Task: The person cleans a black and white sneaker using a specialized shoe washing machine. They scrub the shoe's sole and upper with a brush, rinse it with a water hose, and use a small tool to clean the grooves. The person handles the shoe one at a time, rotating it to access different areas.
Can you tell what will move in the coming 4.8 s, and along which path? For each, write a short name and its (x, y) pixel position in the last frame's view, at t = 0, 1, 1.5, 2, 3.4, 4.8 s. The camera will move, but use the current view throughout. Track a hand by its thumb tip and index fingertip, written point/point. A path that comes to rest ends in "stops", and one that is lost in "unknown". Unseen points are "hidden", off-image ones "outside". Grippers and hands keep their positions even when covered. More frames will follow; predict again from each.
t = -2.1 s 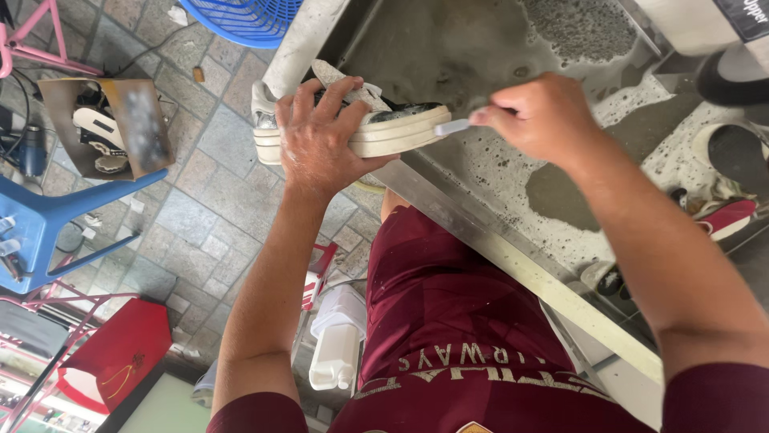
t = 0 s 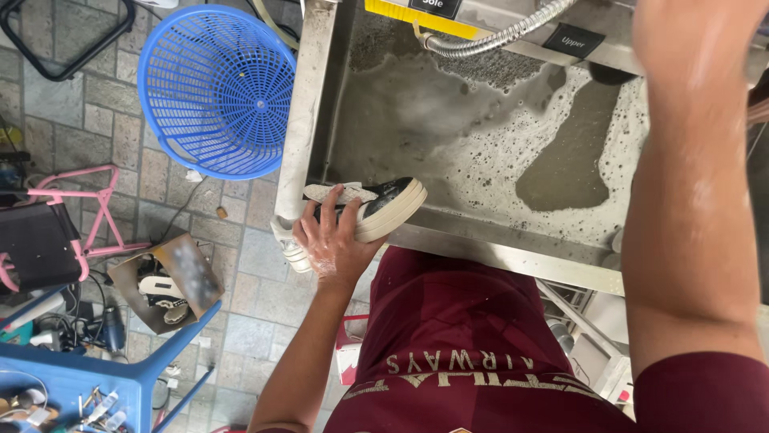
black and white sneaker: (354, 216) (381, 196) (378, 196) (374, 193) (359, 192) (352, 182)
white toothbrush: hidden (447, 170) (448, 165) (455, 144) (442, 153) (424, 173)
left hand: (390, 227)/(357, 202) (417, 202)/(378, 189) (417, 202)/(380, 193) (411, 203)/(375, 203) (421, 185)/(397, 157) (384, 201)/(349, 187)

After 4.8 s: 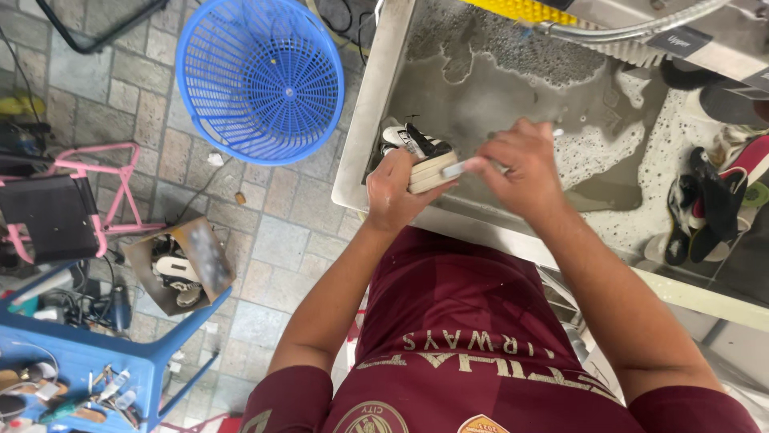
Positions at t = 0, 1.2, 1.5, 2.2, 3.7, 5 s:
black and white sneaker: (421, 159) (448, 158) (448, 158) (449, 157) (459, 147) (450, 144)
white toothbrush: (499, 153) (529, 139) (518, 151) (517, 147) (518, 135) (523, 119)
left hand: (451, 180)/(418, 164) (480, 175)/(449, 168) (481, 172)/(447, 170) (478, 167)/(445, 165) (483, 161)/(451, 158) (477, 161)/(447, 157)
right hand: (465, 168)/(480, 165) (488, 162)/(509, 157) (479, 170)/(498, 165) (486, 163)/(502, 160) (494, 143)/(500, 144) (480, 149)/(507, 142)

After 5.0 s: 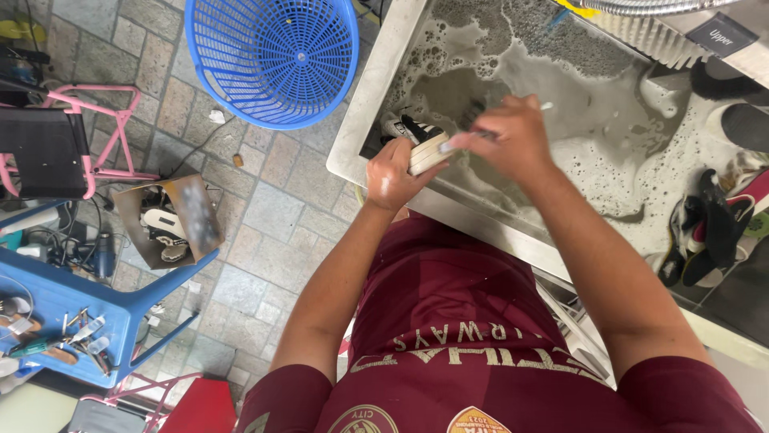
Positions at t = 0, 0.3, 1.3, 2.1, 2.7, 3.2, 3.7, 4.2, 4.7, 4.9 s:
black and white sneaker: (418, 142) (416, 140) (414, 143) (413, 142) (424, 145) (442, 143) (469, 143) (469, 141) (466, 139) (463, 143)
white toothbrush: (495, 126) (471, 136) (480, 129) (473, 128) (535, 137) (517, 142) (535, 130) (515, 155) (499, 166) (528, 147)
left hand: (445, 164)/(414, 155) (444, 161)/(413, 156) (439, 168)/(410, 159) (440, 166)/(410, 157) (442, 171)/(412, 160) (429, 186)/(409, 157) (454, 189)/(438, 164) (451, 190)/(435, 171) stops
right hand: (448, 152)/(477, 148) (437, 156)/(459, 153) (431, 152)/(459, 147) (422, 160)/(456, 150) (490, 150)/(517, 150) (522, 146)/(524, 146) (488, 150)/(507, 150) (482, 168)/(506, 170) (467, 180)/(486, 177) (478, 166)/(497, 166)

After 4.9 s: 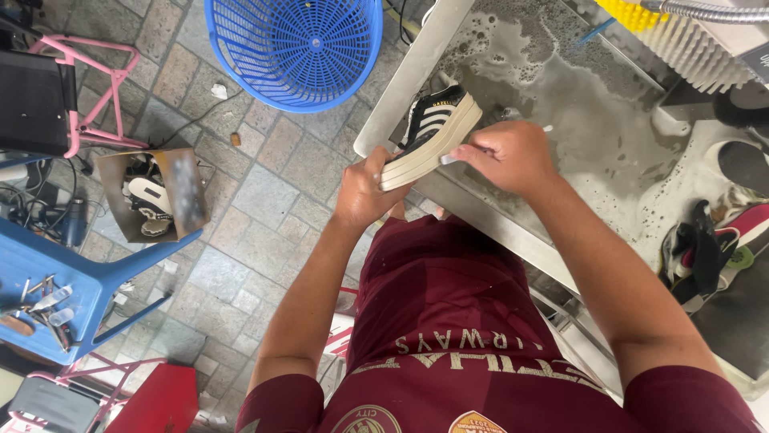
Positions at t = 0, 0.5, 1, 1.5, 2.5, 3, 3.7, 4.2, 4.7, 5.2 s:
black and white sneaker: (433, 135) (436, 130) (436, 131) (438, 128) (446, 139) (445, 133) (442, 117) stops
white toothbrush: (495, 144) (470, 152) (468, 156) (470, 153) (515, 132) (520, 142) (542, 116) (515, 122) (490, 131) (499, 127)
left hand: (412, 183)/(395, 161) (411, 181)/(394, 160) (409, 180)/(394, 159) (404, 182)/(390, 160) (396, 173)/(391, 138) (415, 163)/(418, 121) (410, 149)/(411, 113) stops
right hand: (443, 159)/(463, 161) (431, 170)/(460, 167) (429, 173)/(459, 169) (430, 174)/(449, 170) (523, 121)/(510, 143) (523, 140)/(519, 144) (486, 123)/(504, 138) (465, 131)/(480, 142) (450, 140)/(455, 145) (457, 134)/(467, 143)

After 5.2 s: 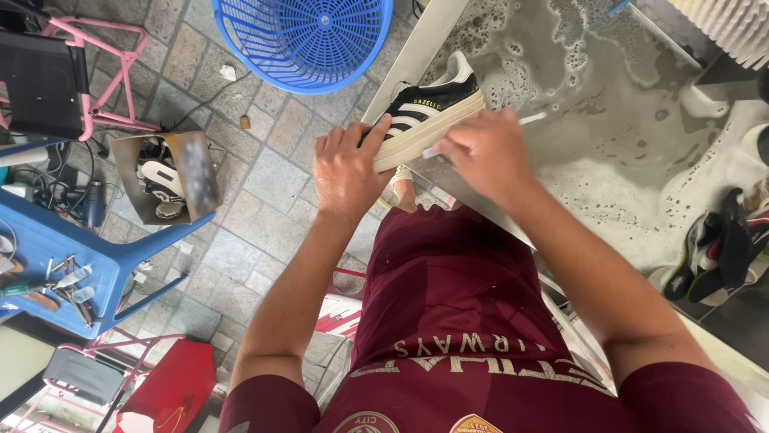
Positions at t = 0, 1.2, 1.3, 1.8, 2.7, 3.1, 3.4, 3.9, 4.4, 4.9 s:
black and white sneaker: (421, 120) (389, 127) (386, 128) (374, 111) (382, 116) (386, 115) (389, 114) (376, 137) (361, 135) (357, 135)
white toothbrush: (484, 135) (456, 105) (452, 107) (426, 108) (437, 114) (441, 113) (444, 111) (470, 111) (485, 131) (430, 157)
left hand: (392, 157)/(386, 117) (417, 152)/(425, 160) (415, 154)/(424, 159) (386, 157)/(397, 156) (386, 146)/(383, 129) (393, 145)/(382, 121) (393, 155)/(330, 120) (392, 169)/(392, 116) (369, 172)/(374, 112) (371, 165)/(367, 111)
right hand: (439, 143)/(451, 151) (433, 139)/(458, 111) (432, 141)/(455, 112) (413, 141)/(444, 123) (405, 144)/(412, 127) (410, 143)/(413, 128) (416, 144)/(430, 123) (449, 131)/(478, 110) (456, 142)/(455, 140) (405, 167)/(400, 167)

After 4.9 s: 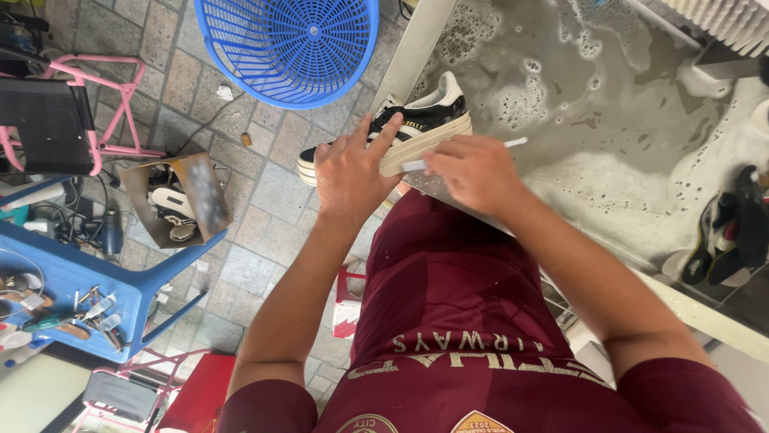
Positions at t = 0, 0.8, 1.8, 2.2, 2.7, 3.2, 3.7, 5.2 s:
black and white sneaker: (389, 138) (384, 139) (388, 139) (373, 138) (363, 139) (399, 123) (448, 110) (433, 132)
white toothbrush: (465, 154) (476, 131) (459, 170) (492, 116) (462, 127) (517, 111) (512, 104) (511, 131)
left hand: (403, 167)/(399, 114) (400, 172)/(390, 115) (400, 169)/(388, 117) (387, 165)/(379, 114) (415, 157)/(403, 93) (464, 140)/(442, 70) (464, 156)/(417, 79) (453, 160)/(436, 129)
right hand: (440, 166)/(435, 167) (455, 144)/(451, 151) (452, 196)/(442, 188) (484, 119)/(486, 116) (458, 132)/(466, 128) (489, 139)/(506, 130) (507, 104)/(515, 107) (472, 151)/(499, 143)

